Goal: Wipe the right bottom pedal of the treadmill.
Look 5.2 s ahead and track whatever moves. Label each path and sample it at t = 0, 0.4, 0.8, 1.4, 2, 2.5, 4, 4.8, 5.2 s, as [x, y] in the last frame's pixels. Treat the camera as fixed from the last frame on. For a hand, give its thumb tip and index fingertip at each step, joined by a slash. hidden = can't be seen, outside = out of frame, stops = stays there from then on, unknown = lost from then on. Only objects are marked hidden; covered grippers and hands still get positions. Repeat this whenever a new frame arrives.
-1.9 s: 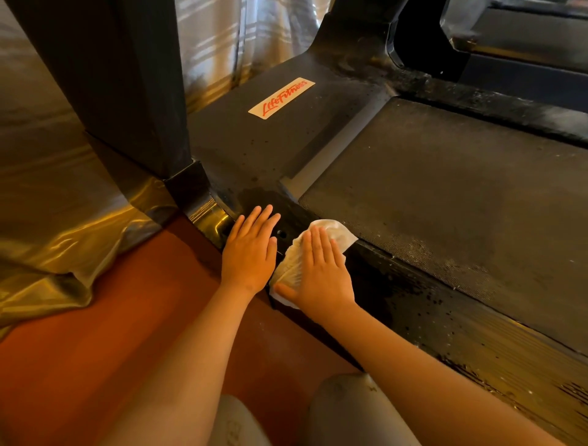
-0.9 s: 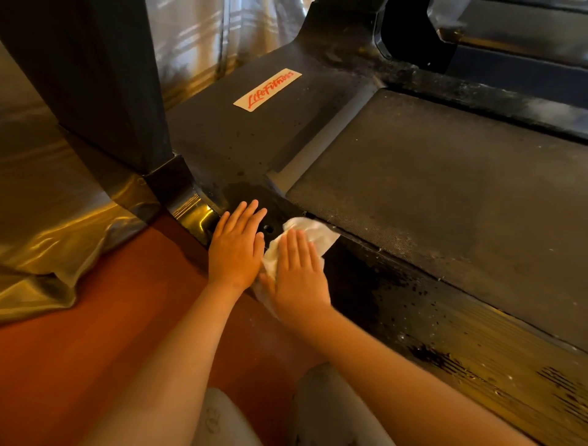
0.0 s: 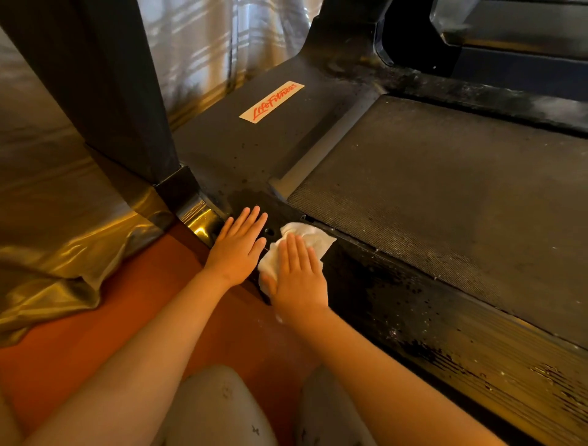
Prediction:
white cleaning wipe: [293, 263] [337, 283] [318, 275] [311, 265] [307, 274] [339, 289] [354, 292] [404, 300] [418, 313]
left hand: [261, 235]/[262, 209] [300, 239]/[304, 215] [285, 228]/[285, 207] [278, 228]/[285, 209] [278, 229]/[284, 209] [278, 231]/[285, 210] [302, 251]/[308, 227] stops
right hand: [265, 268]/[286, 236] [306, 282]/[337, 250] [290, 278]/[311, 245] [288, 252]/[310, 230] [277, 273]/[302, 231] [303, 302]/[335, 273] [335, 276]/[357, 244] [389, 268]/[413, 246] [404, 283]/[430, 259]

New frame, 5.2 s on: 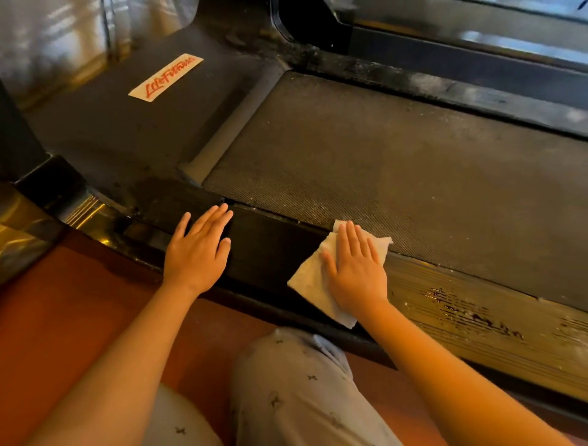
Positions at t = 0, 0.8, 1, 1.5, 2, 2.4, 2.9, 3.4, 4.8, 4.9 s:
white cleaning wipe: [339, 271] [278, 264] [281, 268] [443, 321] [436, 315] [448, 314] [400, 286] [415, 308] [409, 312] [389, 305]
left hand: [225, 235]/[226, 207] [225, 236]/[226, 207] [226, 235]/[228, 206] [342, 266]/[343, 236] [344, 270]/[343, 236] [340, 269]/[338, 236] [338, 269]/[337, 235] [338, 269]/[338, 234] [349, 261]/[346, 235] [347, 260]/[348, 237]
right hand: [324, 248]/[344, 222] [242, 277]/[277, 246] [247, 280]/[275, 240] [414, 330]/[432, 297] [393, 303]/[409, 274] [413, 297]/[414, 262] [366, 263]/[370, 230] [379, 297]/[379, 264] [379, 296]/[384, 282] [362, 290]/[367, 276]

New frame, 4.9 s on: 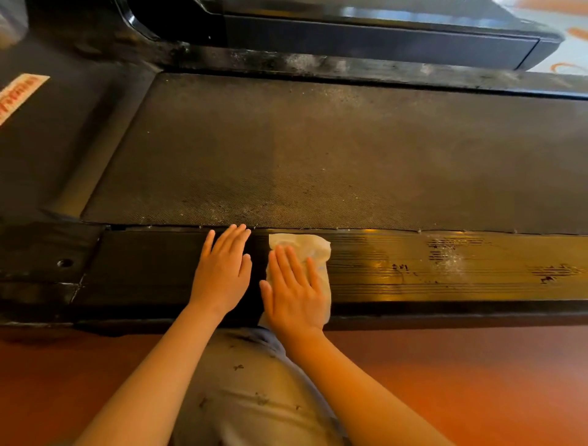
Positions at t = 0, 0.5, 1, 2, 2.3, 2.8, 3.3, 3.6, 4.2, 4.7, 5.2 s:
white cleaning wipe: [297, 279] [418, 276] [367, 271] [372, 261] [430, 267] [474, 267] [357, 276] [424, 274] [519, 264] [523, 265] [465, 268]
left hand: [247, 251]/[248, 228] [324, 248]/[318, 222] [324, 252]/[313, 228] [327, 253]/[313, 231] [327, 254]/[313, 231] [330, 256]/[312, 234] [318, 249]/[311, 233] [347, 246]/[338, 226] [440, 234]/[428, 217] [437, 242]/[424, 226] [433, 235]/[420, 226]
right hand: [266, 274]/[274, 258] [402, 278]/[395, 254] [348, 278]/[348, 248] [356, 251]/[348, 225] [403, 254]/[406, 227] [455, 253]/[455, 228] [333, 278]/[335, 257] [402, 277]/[400, 253] [508, 271]/[497, 252] [505, 276]/[499, 252] [447, 253]/[451, 241]

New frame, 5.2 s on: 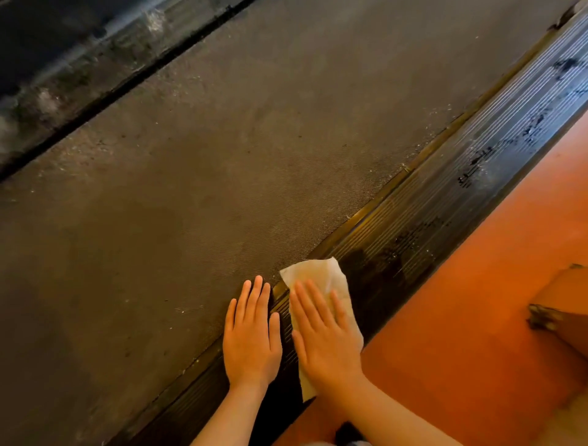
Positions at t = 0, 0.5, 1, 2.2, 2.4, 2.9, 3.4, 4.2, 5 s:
white cleaning wipe: [319, 322] [376, 251] [333, 302] [384, 245] [397, 235] [389, 231] [401, 234] [422, 250] [379, 295]
left hand: [273, 309]/[264, 284] [280, 305]/[269, 286] [272, 327]/[273, 289] [331, 250]/[337, 225] [339, 255]/[339, 238] [339, 253]/[341, 240] [337, 254]/[340, 239] [340, 252]/[342, 237] [341, 250]/[342, 235]
right hand: [295, 324]/[296, 290] [355, 243]/[362, 214] [313, 285]/[333, 258] [370, 223]/[388, 202] [384, 211]/[401, 190] [369, 212]/[388, 194] [385, 213]/[411, 194] [430, 231]/[467, 224] [382, 273]/[429, 271]

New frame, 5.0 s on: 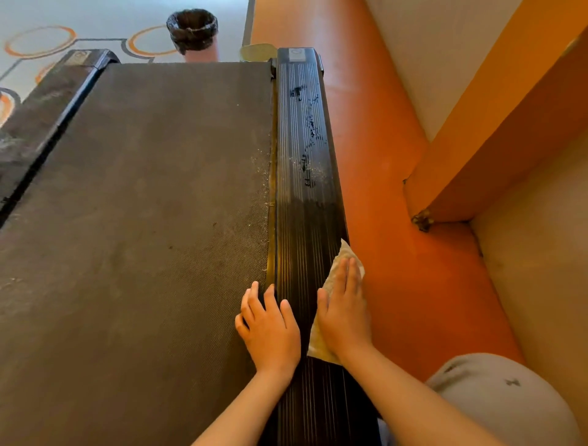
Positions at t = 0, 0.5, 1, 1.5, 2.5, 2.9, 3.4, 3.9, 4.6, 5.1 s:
white cleaning wipe: [336, 303] [324, 204] [323, 196] [321, 164] [321, 207] [306, 198] [309, 152] [292, 195] [301, 171] [307, 203]
left hand: [282, 300]/[272, 289] [280, 199]/[270, 196] [281, 202]/[273, 204] [285, 200]/[276, 208] [277, 204]/[273, 205] [275, 218]/[271, 213] [274, 220]/[273, 211] [275, 222]/[271, 215] [274, 219]/[273, 215] [275, 217]/[271, 214]
right hand: [322, 286]/[346, 255] [314, 191]/[331, 170] [314, 186]/[329, 168] [317, 151]/[329, 134] [301, 206]/[307, 182] [288, 196]/[285, 177] [294, 146]/[294, 131] [270, 197]/[269, 178] [282, 169]/[282, 154] [285, 206]/[284, 184]

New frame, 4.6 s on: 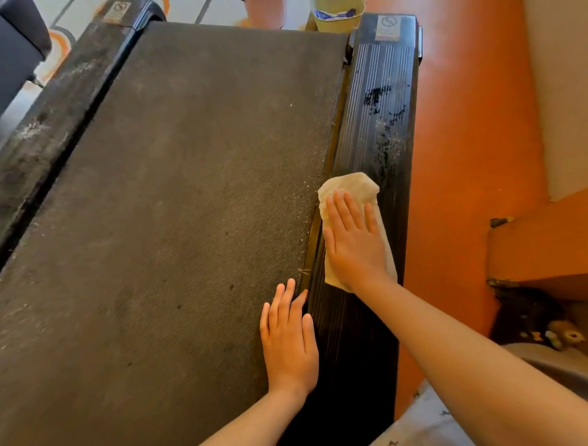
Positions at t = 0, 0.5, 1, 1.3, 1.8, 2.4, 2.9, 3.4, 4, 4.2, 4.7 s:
white cleaning wipe: [355, 231] [353, 284] [371, 187] [371, 178] [360, 204] [353, 235] [363, 250] [365, 214] [357, 165] [355, 170] [354, 188]
left hand: [303, 312]/[306, 288] [306, 311]/[304, 287] [323, 239]/[302, 218] [323, 238]/[303, 219] [324, 238]/[303, 219] stops
right hand: [330, 226]/[334, 198] [323, 282]/[328, 246] [350, 177]/[353, 151] [355, 175]/[357, 171] [351, 213]/[349, 206] [348, 258]/[346, 256] [357, 267]/[353, 264] [360, 205]/[357, 187] [332, 157]/[335, 132] [328, 160]/[335, 138] [326, 179]/[330, 156]

